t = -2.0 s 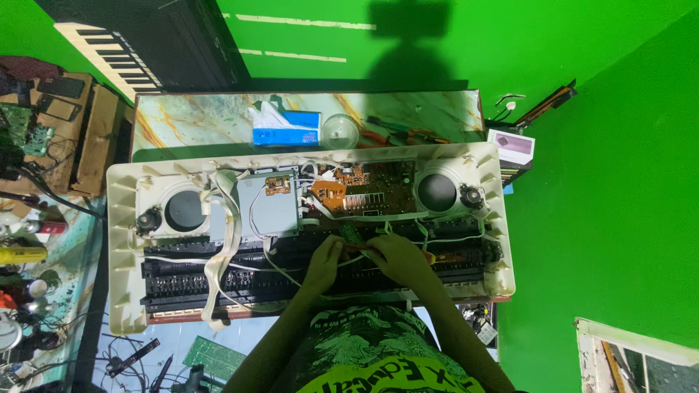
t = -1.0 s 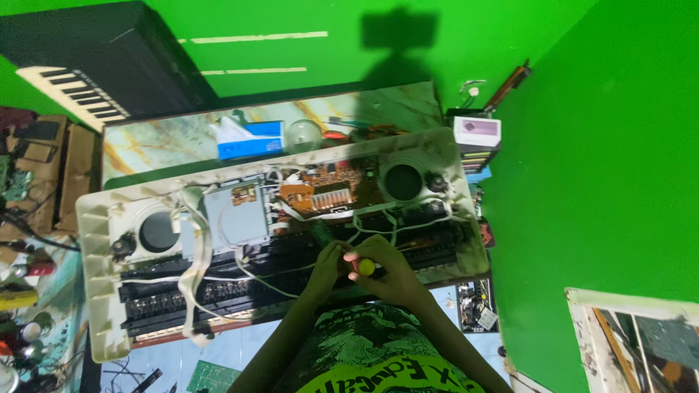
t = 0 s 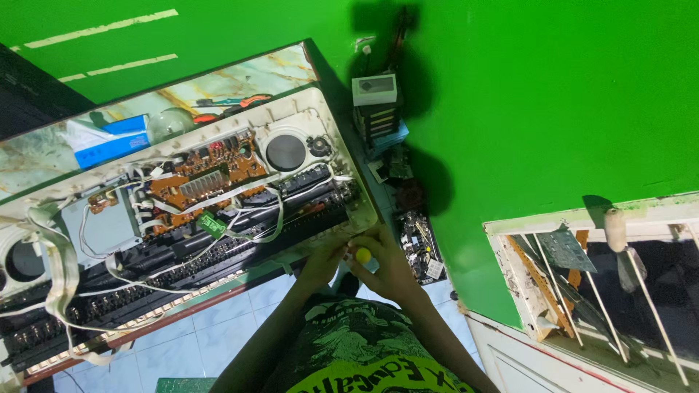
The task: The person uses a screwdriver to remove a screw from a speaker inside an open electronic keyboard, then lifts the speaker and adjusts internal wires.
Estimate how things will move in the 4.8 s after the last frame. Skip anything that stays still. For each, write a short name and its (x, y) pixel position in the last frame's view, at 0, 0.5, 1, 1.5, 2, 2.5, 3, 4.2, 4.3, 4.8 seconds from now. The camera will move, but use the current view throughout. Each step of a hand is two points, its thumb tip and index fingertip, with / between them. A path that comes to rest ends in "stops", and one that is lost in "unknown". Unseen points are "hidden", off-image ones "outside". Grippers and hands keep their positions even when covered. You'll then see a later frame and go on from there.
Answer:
red screwdriver with yellow cap: (358, 252) (365, 231) (355, 197) (349, 166) stops
left hand: (345, 248)/(354, 243) (348, 230)/(354, 220) (333, 197)/(336, 190) (333, 189)/(332, 181) (329, 187)/(326, 177) (326, 182)/(324, 176) stops
right hand: (350, 263)/(353, 243) (355, 240)/(355, 222) (342, 199)/(346, 187) (340, 174)/(340, 168) stops

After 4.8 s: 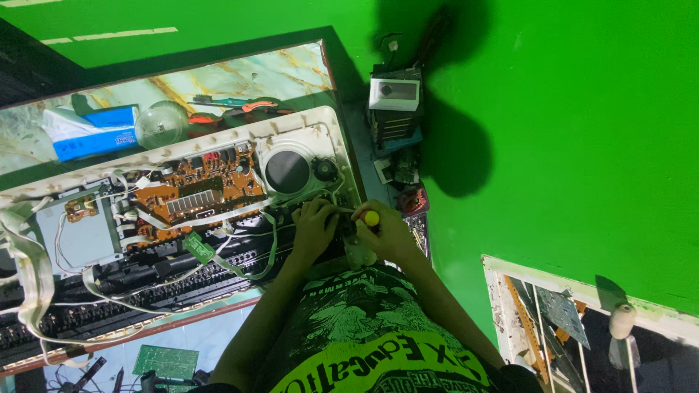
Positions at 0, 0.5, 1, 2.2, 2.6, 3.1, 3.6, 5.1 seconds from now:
left hand: (337, 217)/(337, 209) (337, 217)/(336, 209) (337, 217)/(336, 209) (348, 222)/(349, 213) stops

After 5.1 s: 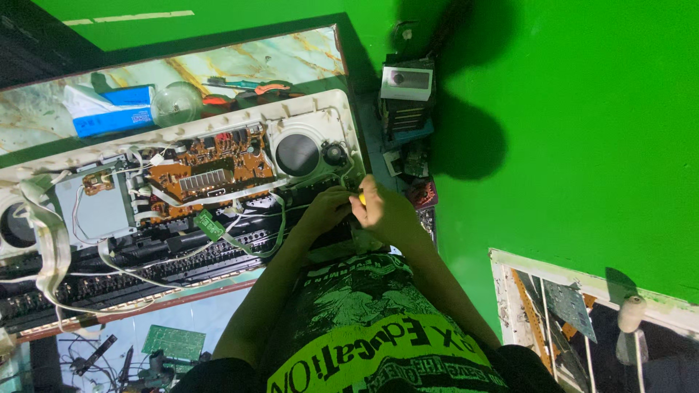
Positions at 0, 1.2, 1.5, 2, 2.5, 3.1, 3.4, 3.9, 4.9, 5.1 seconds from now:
left hand: (353, 208)/(356, 199) (353, 215)/(356, 206) (351, 209)/(355, 199) (352, 204)/(350, 186) (355, 206)/(352, 191) (356, 203)/(353, 188) (354, 203)/(352, 189) (353, 205)/(351, 190) (350, 199)/(350, 184) (350, 200)/(347, 192)
right hand: (352, 199)/(366, 188) (358, 193)/(365, 182) (356, 202)/(364, 188) (348, 203)/(359, 191) (356, 206)/(353, 187) (352, 205)/(341, 183) (359, 202)/(355, 175) (363, 195)/(353, 170) (354, 193)/(349, 179) (353, 199)/(347, 184)

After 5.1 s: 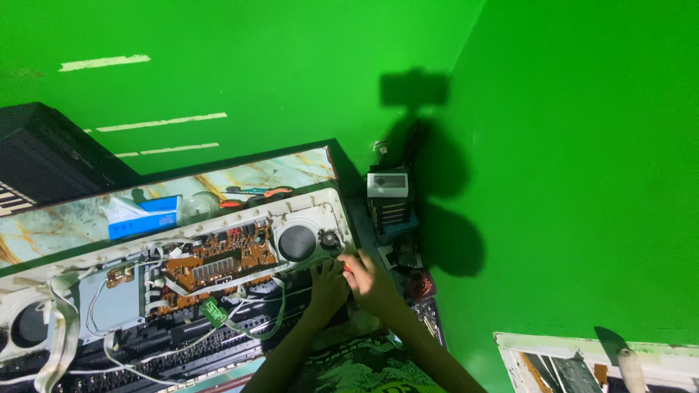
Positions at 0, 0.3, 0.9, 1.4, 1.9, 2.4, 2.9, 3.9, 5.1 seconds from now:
red screwdriver with yellow cap: (347, 267) (349, 268) (349, 268) (349, 268) (340, 276) (330, 272) (270, 275) (265, 290) hidden
left hand: (348, 281)/(345, 275) (350, 284)/(346, 272) (350, 277)/(346, 268) (353, 283)/(348, 263) (353, 288)/(354, 277) (319, 283)/(317, 276) (284, 278)/(288, 276) (255, 290)/(252, 285) (185, 214)/(185, 211)
right hand: (347, 273)/(341, 260) (350, 271)/(345, 258) (353, 273)/(346, 259) (349, 277)/(345, 257) (339, 285)/(334, 263) (352, 264)/(362, 253) (304, 276)/(304, 270) (297, 295)/(290, 287) (216, 204)/(222, 202)

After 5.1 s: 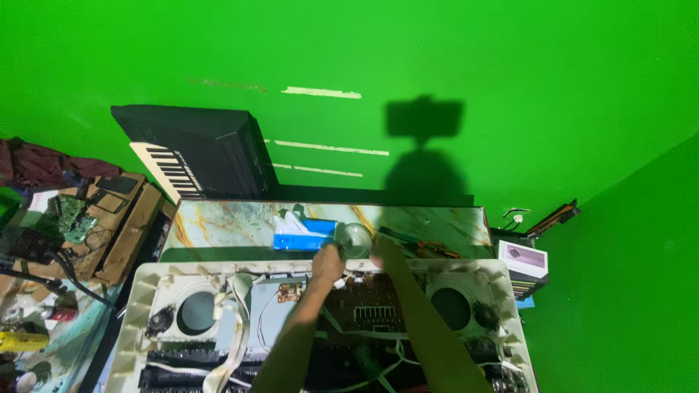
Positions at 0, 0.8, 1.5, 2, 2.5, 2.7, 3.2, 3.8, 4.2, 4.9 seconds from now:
clear round plastic cup: (354, 240) (360, 241) (369, 316) (362, 322) (364, 267) (363, 243) (362, 241) (362, 246) (362, 245) (361, 255)
left hand: (341, 256)/(339, 252) (351, 250)/(349, 244) (358, 324)/(357, 315) (340, 318)/(340, 307) (340, 263)/(340, 258) (342, 241)/(341, 235) (347, 248)/(346, 240) (347, 252)/(345, 243) (349, 251)/(346, 242) (391, 373)/(389, 353)
right hand: (368, 254)/(372, 253) (368, 245)/(373, 250) (392, 323)/(391, 322) (386, 327)/(385, 326) (385, 270)/(384, 264) (381, 247)/(379, 245) (374, 244)/(376, 247) (372, 252)/(378, 245) (373, 251)/(381, 250) (410, 369)/(412, 351)

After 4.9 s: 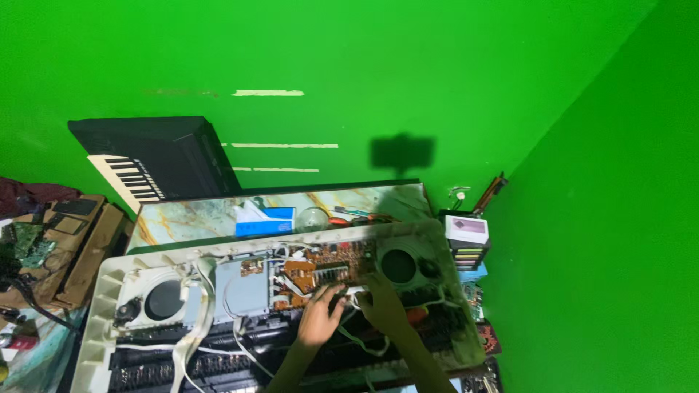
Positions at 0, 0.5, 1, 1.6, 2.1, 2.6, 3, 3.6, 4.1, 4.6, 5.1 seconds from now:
red screwdriver with yellow cap: (411, 317) (411, 317) (411, 317) (401, 313) (426, 322) (459, 318) (492, 342) (497, 354) (499, 344) (490, 329) (501, 316)
left hand: (344, 299)/(341, 285) (376, 341)/(375, 324) (369, 323)/(369, 315) (376, 325)/(377, 312) (401, 325)/(398, 314) (444, 322)/(445, 312) (440, 323)/(438, 311) (445, 324)/(436, 305) (450, 317)/(438, 299) (448, 318)/(442, 302) (448, 311)/(450, 299)
right hand: (361, 296)/(361, 281) (393, 345)/(393, 324) (393, 337)/(393, 320) (402, 312)/(398, 308) (422, 334)/(427, 321) (452, 339)/(455, 321) (485, 344)/(485, 335) (486, 360)/(485, 347) (490, 351)/(487, 338) (481, 341)/(488, 326) (487, 316)/(496, 317)

